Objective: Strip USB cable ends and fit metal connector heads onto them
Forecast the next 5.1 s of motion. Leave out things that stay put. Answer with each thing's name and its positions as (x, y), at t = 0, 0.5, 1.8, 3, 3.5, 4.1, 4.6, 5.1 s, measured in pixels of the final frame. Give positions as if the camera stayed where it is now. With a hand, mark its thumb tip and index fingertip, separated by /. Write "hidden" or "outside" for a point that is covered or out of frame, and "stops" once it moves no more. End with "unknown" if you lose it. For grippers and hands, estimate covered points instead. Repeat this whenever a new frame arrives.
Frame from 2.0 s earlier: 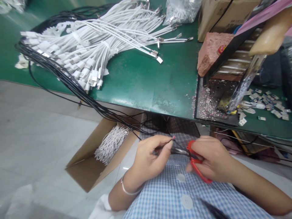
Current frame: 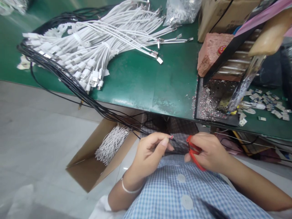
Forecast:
left hand: (168, 140)/(171, 143) (171, 141)/(170, 146) (170, 142)/(171, 151) (169, 144)/(171, 148) (171, 143)/(171, 153) (171, 145)/(173, 152) (171, 147)/(173, 151) (172, 146)/(175, 147)
right hand: (182, 148)/(198, 155) (179, 148)/(194, 153) (177, 152)/(194, 152) (179, 152)/(194, 152) (181, 151)/(195, 150) (180, 154)/(196, 153) (181, 154)/(197, 154) (184, 153)/(200, 155)

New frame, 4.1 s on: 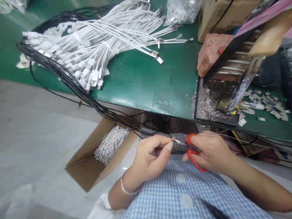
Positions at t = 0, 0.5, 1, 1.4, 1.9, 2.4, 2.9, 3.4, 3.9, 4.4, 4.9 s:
red-handled scissors: (189, 148) (189, 148) (192, 150) (191, 150) (191, 149) (191, 149) (193, 151) (193, 152) (192, 150) (194, 151) (192, 153)
left hand: (171, 145)/(172, 152) (171, 147)/(173, 151) (171, 145)/(175, 147) (171, 146)/(174, 148) (171, 145)/(174, 148) (170, 146)/(173, 148) (172, 146)/(175, 147) stops
right hand: (180, 154)/(195, 152) (180, 154)/(196, 153) (184, 153)/(200, 155) (184, 152)/(199, 154) (183, 154)/(198, 153) (185, 156)/(198, 152) (185, 151)/(199, 154) (185, 152)/(200, 156) (183, 153)/(200, 155) (184, 153)/(202, 157) (181, 158)/(200, 160)

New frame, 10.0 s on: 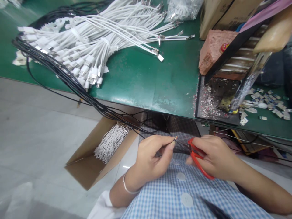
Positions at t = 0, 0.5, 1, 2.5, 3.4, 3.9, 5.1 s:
red-handled scissors: (193, 152) (197, 157) (194, 154) (194, 152) (193, 152) (197, 154) (199, 160)
left hand: (173, 145)/(176, 144) (172, 144)/(175, 143) (173, 144)/(176, 144) (172, 143)/(176, 144) (171, 145)/(174, 148) (174, 144)/(175, 150) (174, 146)/(177, 145)
right hand: (184, 153)/(201, 159) (185, 160)/(205, 164) (183, 159)/(202, 161) (187, 152)/(201, 156) (186, 157)/(200, 154) (189, 156)/(204, 158) (203, 169)/(199, 173)

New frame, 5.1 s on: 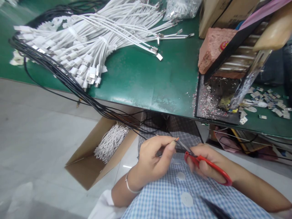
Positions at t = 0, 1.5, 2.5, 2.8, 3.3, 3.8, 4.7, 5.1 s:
right hand: (203, 168)/(199, 173) (205, 170)/(203, 175) (195, 167)/(196, 170) (195, 163)/(197, 170) (193, 166)/(196, 168) (191, 168)/(197, 166) (201, 167)/(195, 181) (200, 164)/(197, 183)

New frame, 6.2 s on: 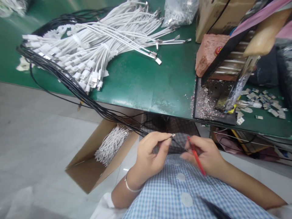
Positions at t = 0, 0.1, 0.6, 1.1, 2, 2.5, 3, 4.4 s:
red-handled scissors: (194, 152) (195, 147) (198, 147) (200, 149) (226, 155) hidden hidden (194, 152)
black cable with stripped end: (148, 140) (150, 141) (152, 143) (153, 144) (154, 145) (156, 147) (163, 140) (158, 141)
left hand: (169, 141)/(173, 139) (172, 144)/(176, 142) (174, 150)/(181, 149) (176, 151)/(181, 150) (180, 150)/(180, 153) (183, 148)/(183, 152) (191, 140)/(189, 145) (177, 146)/(186, 153)
right hand: (178, 154)/(190, 154) (178, 150)/(184, 148) (181, 142)/(187, 153) (179, 154)/(182, 150) (216, 167)/(206, 153) unknown

